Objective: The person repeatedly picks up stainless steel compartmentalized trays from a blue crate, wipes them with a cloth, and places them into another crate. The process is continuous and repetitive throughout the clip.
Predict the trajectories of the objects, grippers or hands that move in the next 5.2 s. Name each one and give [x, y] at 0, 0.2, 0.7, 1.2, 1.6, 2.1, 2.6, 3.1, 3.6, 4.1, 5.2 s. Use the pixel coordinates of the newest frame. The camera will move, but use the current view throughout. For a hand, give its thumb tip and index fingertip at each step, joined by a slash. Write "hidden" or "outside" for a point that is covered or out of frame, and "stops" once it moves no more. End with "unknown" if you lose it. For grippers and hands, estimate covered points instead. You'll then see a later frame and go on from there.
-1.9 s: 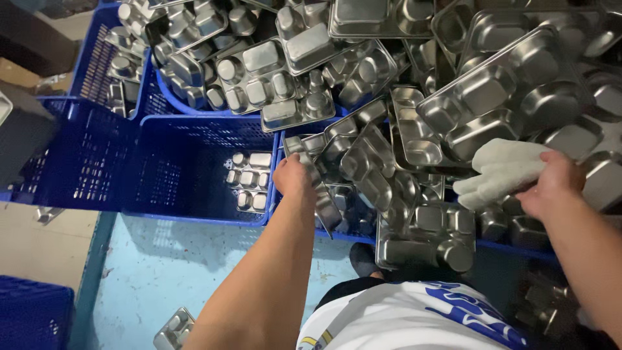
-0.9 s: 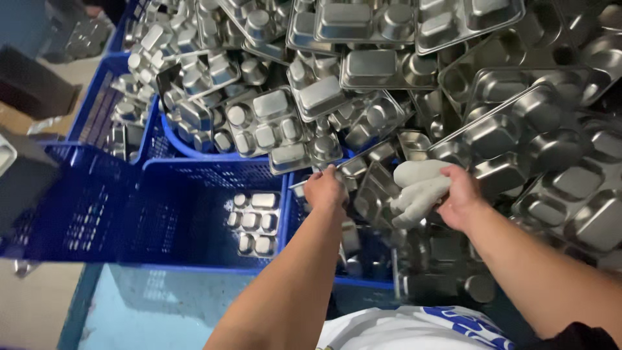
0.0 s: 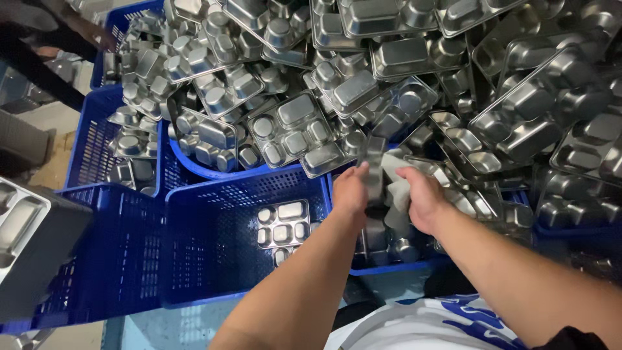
light grey cloth: [397, 190] [387, 168] [462, 174] [424, 163] [310, 199] [230, 245] [163, 182] [9, 312] [39, 224] [100, 253] [386, 294]
steel compartment tray: [372, 185] [377, 183] [389, 177] [371, 203] [252, 209] [118, 191] [79, 202] outside outside outside hidden
left hand: [365, 163]/[368, 166] [358, 162]/[373, 167] [330, 167]/[351, 175] [291, 207]/[320, 203] [227, 259]/[229, 267] [53, 243]/[94, 220] [24, 231]/[67, 213] outside outside [57, 221]/[83, 194] [376, 293]/[380, 288]
right hand: [401, 169]/[389, 164] [370, 177]/[366, 156] [396, 171]/[401, 164] [431, 173]/[433, 174] [332, 166]/[284, 167] [212, 193]/[225, 191] [123, 212]/[152, 199] outside [37, 221]/[47, 211] [109, 227]/[103, 223] [427, 278]/[421, 277]

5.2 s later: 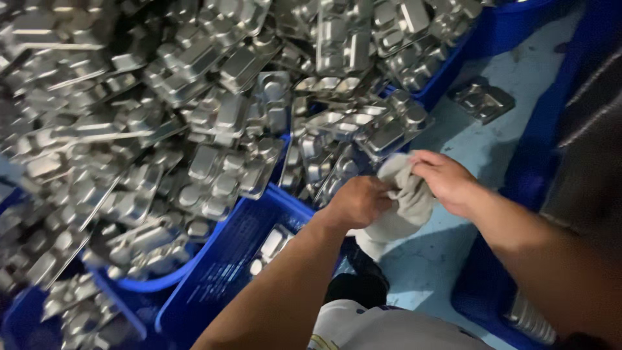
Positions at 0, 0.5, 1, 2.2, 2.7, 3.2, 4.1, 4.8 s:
light grey cloth: [400, 202] [437, 138] [422, 76] [448, 73] [470, 65] [487, 3] [388, 22] [303, 46]
steel compartment tray: [394, 126] [394, 126] [394, 126] [403, 88] [426, 86] [423, 56] [366, 95] [304, 146]
left hand: [393, 208]/[392, 202] [415, 148]/[425, 140] [427, 85]/[419, 95] [408, 99]/[385, 89] [355, 116]/[359, 128] [373, 70]/[388, 78] [313, 81]/[330, 89] [235, 234]/[240, 209]
right hand: [412, 166]/[410, 170] [431, 128]/[428, 121] [435, 68]/[445, 71] [451, 52]/[441, 60] [469, 47]/[458, 55] outside [425, 59]/[397, 47] [324, 44]/[310, 41]

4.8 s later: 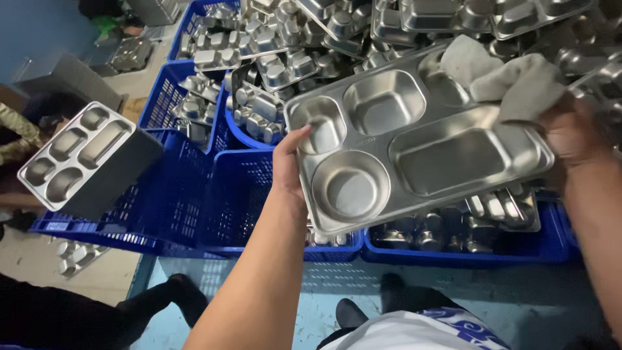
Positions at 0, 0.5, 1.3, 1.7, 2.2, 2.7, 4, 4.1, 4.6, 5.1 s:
light grey cloth: [505, 80] [429, 63] [218, 115] [142, 132] [215, 138] [328, 162] [518, 243] [542, 249] [596, 191] [491, 194]
steel compartment tray: [413, 138] [337, 113] [130, 146] [81, 157] [92, 135] stops
steel compartment tray: [501, 202] [501, 202] [501, 202] [501, 202] [501, 202] [501, 202] [435, 192] [441, 208] [513, 160] [418, 157]
left hand: [310, 127]/[329, 121] [260, 139]/[280, 122] [72, 172]/[91, 162] [36, 174]/[34, 177] [185, 115]/[215, 117] [340, 196]/[346, 184] [393, 197]/[393, 195] [388, 206]/[390, 205] [444, 136]/[424, 116] [435, 145]/[416, 136]
right hand: [522, 94]/[515, 83] [437, 87]/[443, 62] [205, 106]/[212, 93] [140, 122]/[136, 117] [238, 104]/[224, 112] [363, 167]/[344, 179] [550, 233]/[524, 234] [569, 237]/[541, 235] [592, 160]/[575, 148] [486, 160]/[470, 147]

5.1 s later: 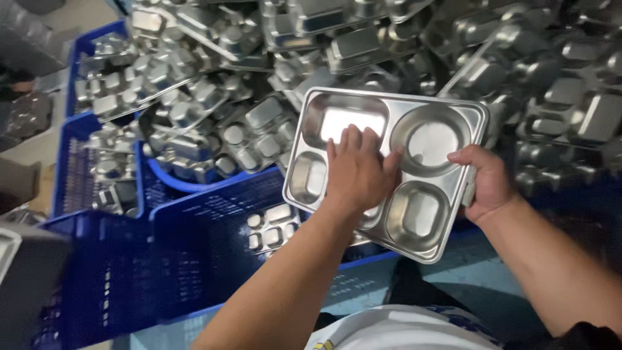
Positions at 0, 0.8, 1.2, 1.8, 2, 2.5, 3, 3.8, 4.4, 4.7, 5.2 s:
light grey cloth: [470, 187] [253, 247] [99, 303] [92, 254] [143, 249] [272, 255] [430, 221] [480, 174] [485, 141] [496, 151] [524, 130]
steel compartment tray: [384, 170] [142, 242] outside outside stops
steel compartment tray: [501, 63] [501, 63] [501, 63] [501, 63] [501, 63] [501, 63] [501, 63] [431, 73] [439, 81] [426, 77] [474, 121]
left hand: [399, 153]/[374, 144] [116, 275]/[122, 248] outside [45, 256]/[33, 239] [99, 240]/[129, 205] [310, 236]/[316, 223] [388, 218]/[396, 207] [440, 46]/[418, 24] [446, 66]/[424, 38] [424, 62]/[416, 47] [461, 117]/[478, 115]
right hand: [455, 153]/[433, 140] [201, 191]/[209, 202] [51, 251]/[65, 248] [83, 225]/[79, 236] [145, 216]/[143, 225] [320, 216]/[299, 230] [461, 210]/[433, 204] [511, 163]/[491, 167] [520, 130]/[496, 136] [520, 133]/[500, 141] [539, 95]/[514, 102]

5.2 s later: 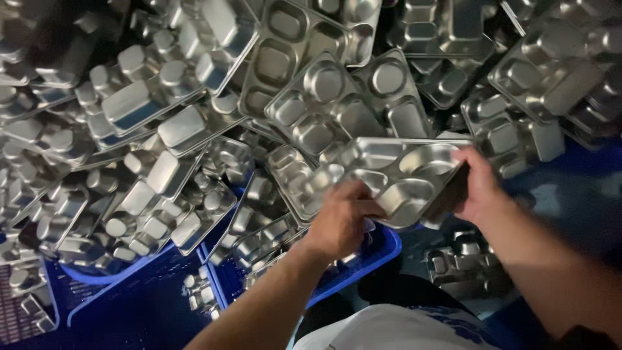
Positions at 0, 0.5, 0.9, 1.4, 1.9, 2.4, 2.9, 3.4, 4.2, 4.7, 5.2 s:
light grey cloth: [449, 194] [442, 144] [415, 93] [321, 140] [273, 301] outside outside [113, 344] outside outside outside
steel compartment tray: [394, 180] [330, 142] [361, 205] [294, 225] [190, 297] outside outside outside outside outside outside
left hand: [362, 218]/[382, 214] [334, 229]/[340, 211] [293, 296]/[301, 264] [232, 340]/[243, 314] outside outside outside outside outside outside outside
right hand: [454, 150]/[430, 155] [413, 176]/[410, 157] [432, 78]/[404, 82] [309, 146]/[304, 130] [224, 289]/[243, 269] outside/[6, 341] outside outside outside outside outside

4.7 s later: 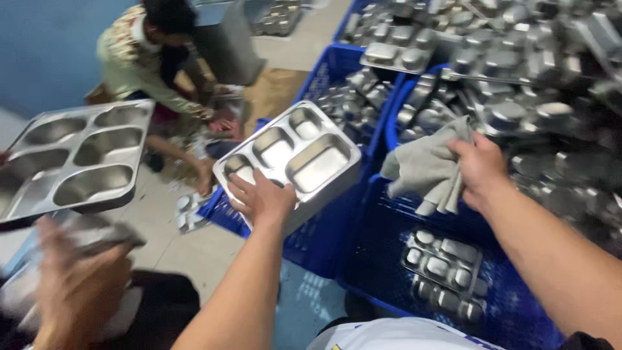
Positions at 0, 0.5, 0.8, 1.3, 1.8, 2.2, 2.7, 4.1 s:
light grey cloth: [430, 167] [583, 259] outside outside outside outside outside outside
steel compartment tray: [287, 160] [295, 136] stops
left hand: [290, 189]/[253, 169] [617, 255]/[615, 243] outside outside outside outside outside outside
right hand: [450, 140]/[447, 130] outside outside outside outside outside outside outside

